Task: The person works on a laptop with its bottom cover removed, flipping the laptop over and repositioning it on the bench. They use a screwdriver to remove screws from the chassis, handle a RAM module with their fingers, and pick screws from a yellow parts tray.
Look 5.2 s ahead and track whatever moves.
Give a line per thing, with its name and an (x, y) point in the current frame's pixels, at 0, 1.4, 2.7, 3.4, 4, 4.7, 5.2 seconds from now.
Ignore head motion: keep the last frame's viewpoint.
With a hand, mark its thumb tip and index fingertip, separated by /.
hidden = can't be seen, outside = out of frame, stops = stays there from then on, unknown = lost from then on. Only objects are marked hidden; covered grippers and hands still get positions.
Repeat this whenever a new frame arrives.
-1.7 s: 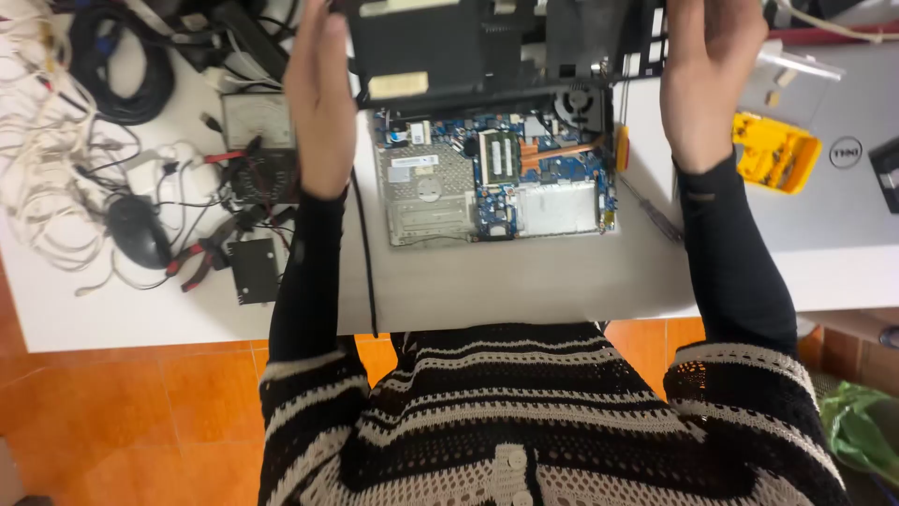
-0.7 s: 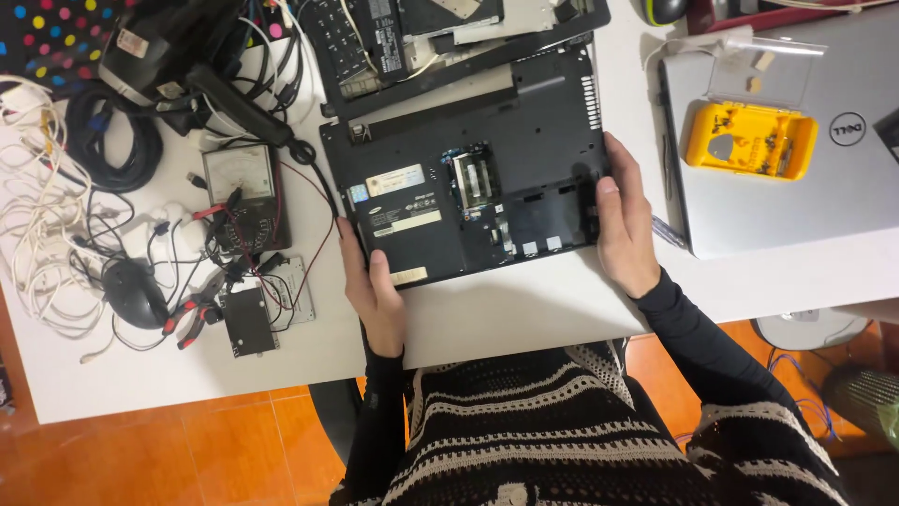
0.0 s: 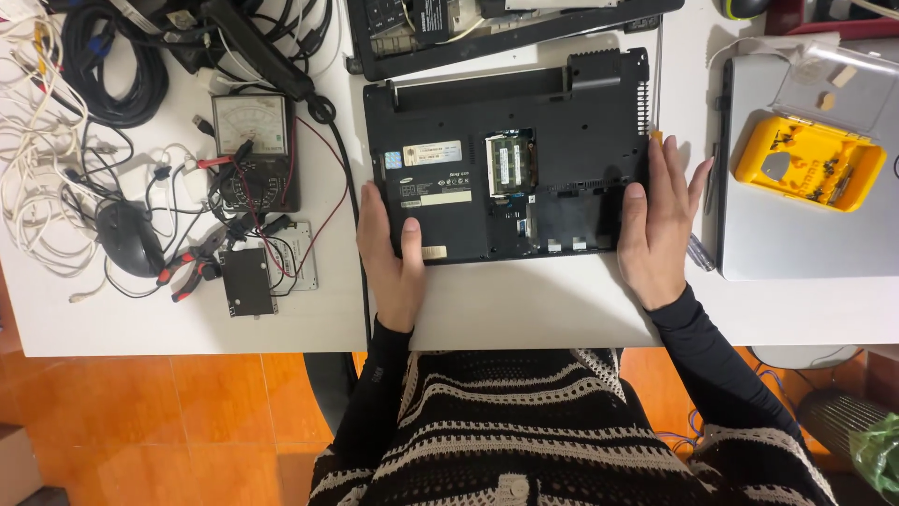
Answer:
left hand: (409, 224)/(370, 186) (423, 216)/(380, 181) (432, 143)/(406, 78) (429, 149)/(378, 76) (435, 153)/(381, 86) (466, 186)/(439, 126) outside
right hand: (635, 186)/(655, 141) (635, 198)/(648, 150) (568, 132)/(586, 70) (566, 133)/(586, 73) (573, 141)/(592, 80) (575, 142)/(595, 80) (563, 166)/(578, 119)

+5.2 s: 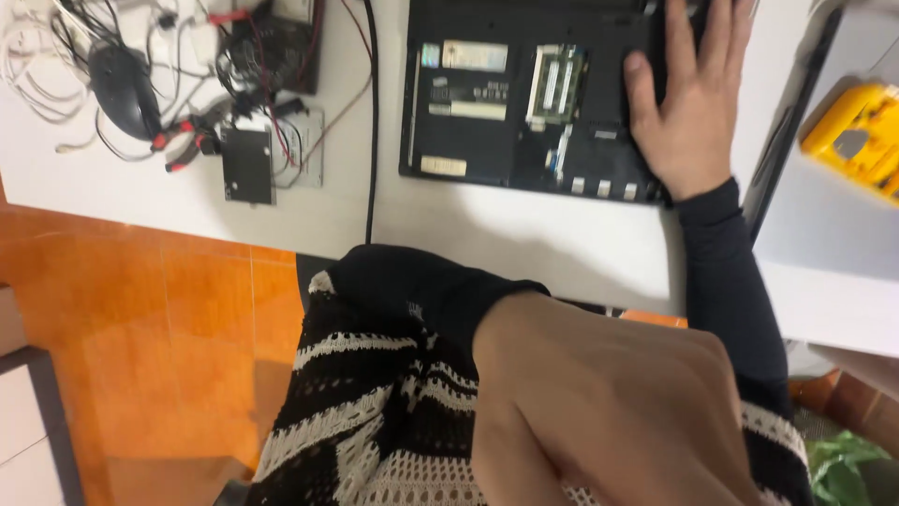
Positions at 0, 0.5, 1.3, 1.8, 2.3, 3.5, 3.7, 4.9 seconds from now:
black laptop bottom cover: (541, 82) (541, 82) (541, 82) (541, 82) (541, 82) (541, 82) (541, 82) (557, 56)
left hand: outside outside (549, 407)/(610, 404) (490, 151)/(471, 143) (517, 87)/(506, 25) (472, 67)/outside (482, 49)/outside outside
right hand: (640, 63)/(677, 0) (648, 69)/(663, 27) (672, 66)/(688, 38) (663, 72)/(691, 25) (653, 73)/(687, 12) (666, 59)/outside (673, 41)/outside outside

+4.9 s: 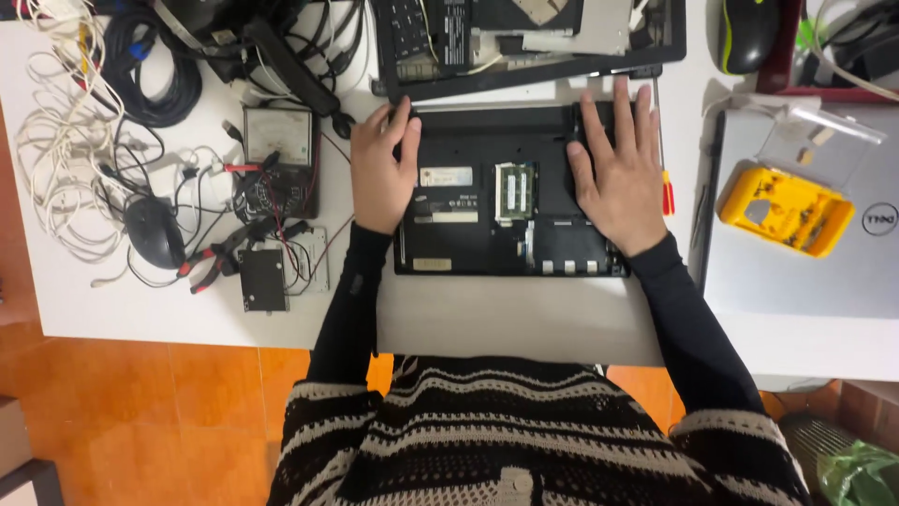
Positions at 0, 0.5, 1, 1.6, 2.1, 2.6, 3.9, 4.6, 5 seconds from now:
left hand: (416, 121)/(406, 96) (417, 124)/(413, 104) (389, 113)/(381, 122) (386, 56)/(379, 20) (379, 66)/(371, 15) (372, 138)/(353, 110) (385, 247)/(398, 235) (412, 299)/(396, 242) (396, 285)/(389, 238)
right hand: (572, 149)/(585, 97) (575, 149)/(589, 99) (594, 149)/(596, 108) (602, 139)/(616, 111) (609, 153)/(616, 119) (619, 148)/(622, 122) (611, 131)/(622, 97) (610, 136)/(617, 102) (613, 138)/(619, 103)

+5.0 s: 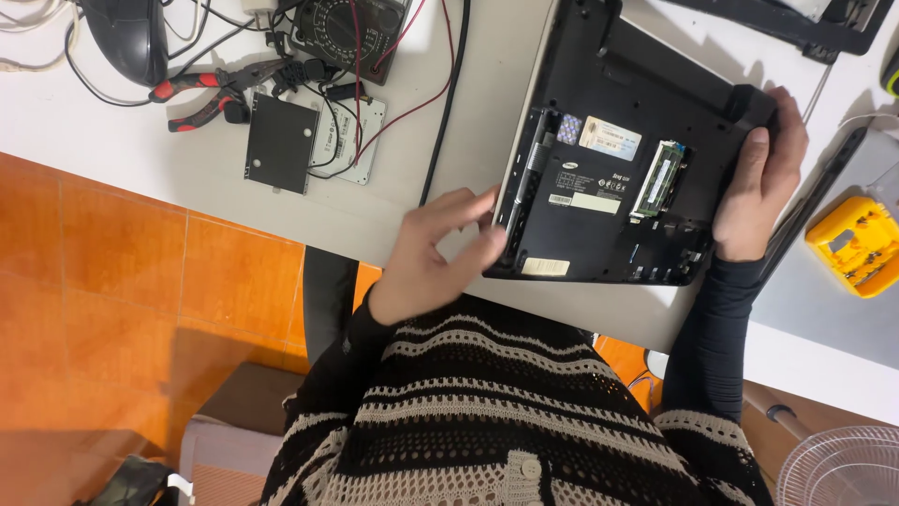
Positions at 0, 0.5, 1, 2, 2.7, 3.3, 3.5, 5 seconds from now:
black laptop bottom cover: (639, 162) (615, 157) (610, 159) (613, 187) (639, 214) (628, 227) (634, 236) (669, 274)
laptop body with motherboard: (649, 173) (624, 165) (614, 164) (615, 187) (642, 203) (630, 217) (635, 224) (669, 263)
left hand: (504, 240)/(509, 175) (485, 122)/(487, 119) (461, 128)/(462, 119) (437, 104)/(434, 79) (466, 116)/(468, 99) (504, 179)/(490, 125) (504, 192)/(491, 143) (535, 223)/(504, 181)
right hand: (760, 132)/(781, 93) (749, 134)/(772, 113) (791, 125)/(809, 105) (769, 168)/(792, 133) (848, 225)/(810, 188) (822, 256)/(818, 217) (821, 275)/(809, 231) unknown

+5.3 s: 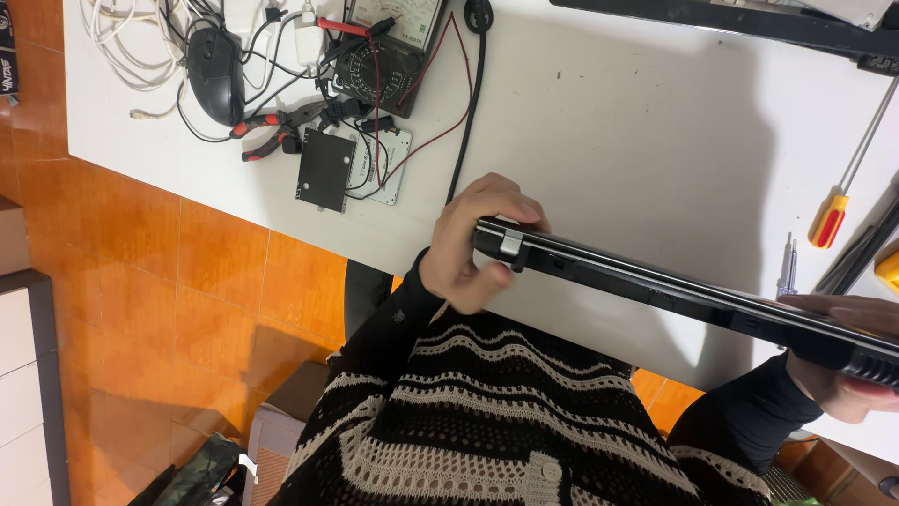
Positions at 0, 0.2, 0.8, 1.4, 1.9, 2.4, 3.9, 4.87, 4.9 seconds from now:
black laptop bottom cover: (671, 298) (669, 301) (668, 307) (663, 309) (665, 299) (680, 263) (669, 167) (648, 165) (650, 165)
laptop body with motherboard: (671, 288) (667, 291) (664, 298) (660, 298) (720, 282) (776, 251) (716, 184) (682, 174) (682, 176)
left hand: (517, 276)/(526, 217) (491, 271)/(527, 233) (467, 269)/(528, 242) (454, 271)/(513, 239) (447, 262)/(500, 222) (463, 212)/(494, 178) (586, 103)/(550, 5) (561, 83)/(524, 3) (560, 83)/(525, 4)
right hand: (802, 322)/(825, 310) (799, 331)/(808, 312) (785, 352)/(836, 312) (784, 330)/(844, 309) (860, 360)/(875, 306) (823, 319)/(839, 284) (773, 216)/(811, 190) (754, 217)/(795, 198) (755, 219)/(795, 199)

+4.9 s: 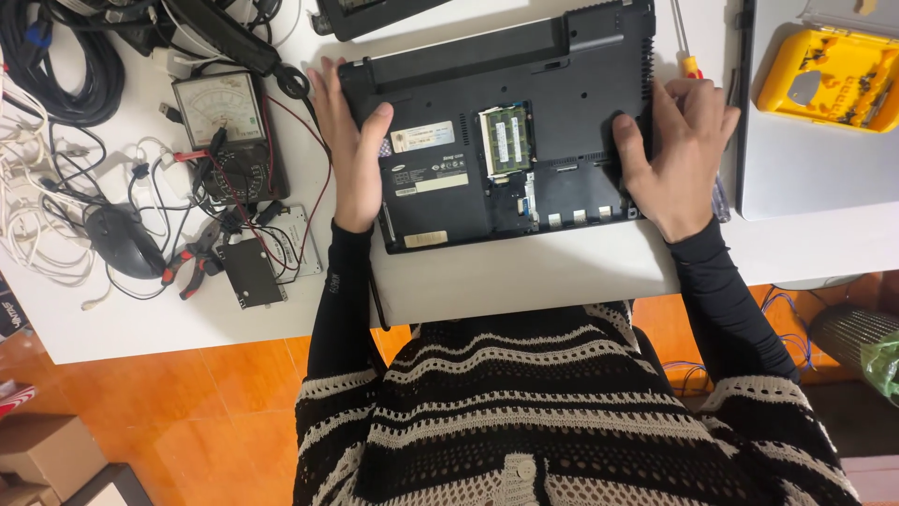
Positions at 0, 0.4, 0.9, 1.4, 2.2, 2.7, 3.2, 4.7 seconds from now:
black laptop bottom cover: (503, 134) (504, 138) (504, 141) (505, 136) (500, 138) (485, 115) (488, 115) (509, 141)
left hand: (383, 111)/(328, 62) (393, 112)/(337, 69) (472, 187)/(441, 135) (471, 180)/(442, 130) (432, 178)/(411, 131) (507, 205)/(443, 144) (526, 220)/(508, 188) (589, 211)/(575, 207)
right hand: (622, 130)/(651, 93) (624, 134)/(654, 85) (574, 162)/(598, 102) (576, 163)/(595, 102) (635, 165)/(645, 102) (613, 192)/(636, 141) (617, 206)/(634, 151) (606, 216)/(634, 169)

